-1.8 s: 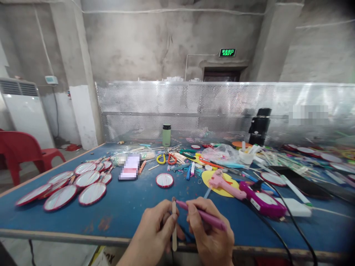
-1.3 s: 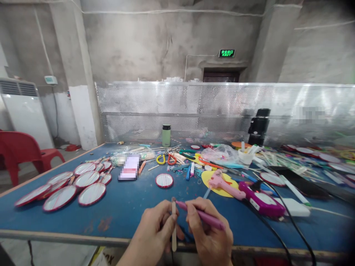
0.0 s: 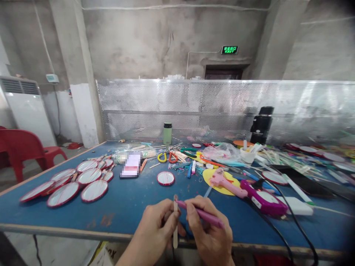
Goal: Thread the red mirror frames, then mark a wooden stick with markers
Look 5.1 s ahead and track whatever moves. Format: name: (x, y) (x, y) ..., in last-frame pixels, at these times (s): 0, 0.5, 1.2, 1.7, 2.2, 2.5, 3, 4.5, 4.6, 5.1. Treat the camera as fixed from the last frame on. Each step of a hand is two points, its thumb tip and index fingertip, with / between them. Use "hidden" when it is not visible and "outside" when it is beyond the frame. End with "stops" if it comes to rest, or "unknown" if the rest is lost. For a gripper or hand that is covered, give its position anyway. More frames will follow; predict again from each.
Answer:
pink marker: (201, 214) (201, 212) (202, 212) (202, 212) (202, 212) (202, 212) (202, 212) (206, 212) (209, 209) (209, 208)
right hand: (189, 203)/(183, 210) (190, 203)/(183, 209) (192, 203)/(184, 208) (191, 202)/(184, 207) (192, 202)/(185, 207) (191, 202)/(183, 209) (190, 202)/(184, 208) (196, 201)/(190, 209) (201, 198)/(194, 206) (202, 197)/(194, 208)

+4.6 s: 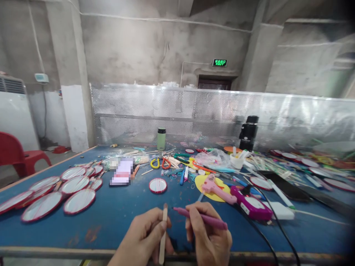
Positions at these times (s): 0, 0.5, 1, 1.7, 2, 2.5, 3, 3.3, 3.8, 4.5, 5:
pink marker: (200, 217) (199, 216) (201, 218) (196, 222) stops
left hand: (174, 220)/(173, 230) (176, 222)/(171, 238) (176, 218)/(170, 231) stops
right hand: (192, 206)/(185, 215) (193, 205)/(185, 216) (190, 207)/(185, 215) (186, 211)/(179, 218) (185, 211)/(179, 218) (185, 211)/(179, 220) (184, 211)/(179, 221) (186, 211)/(179, 219) stops

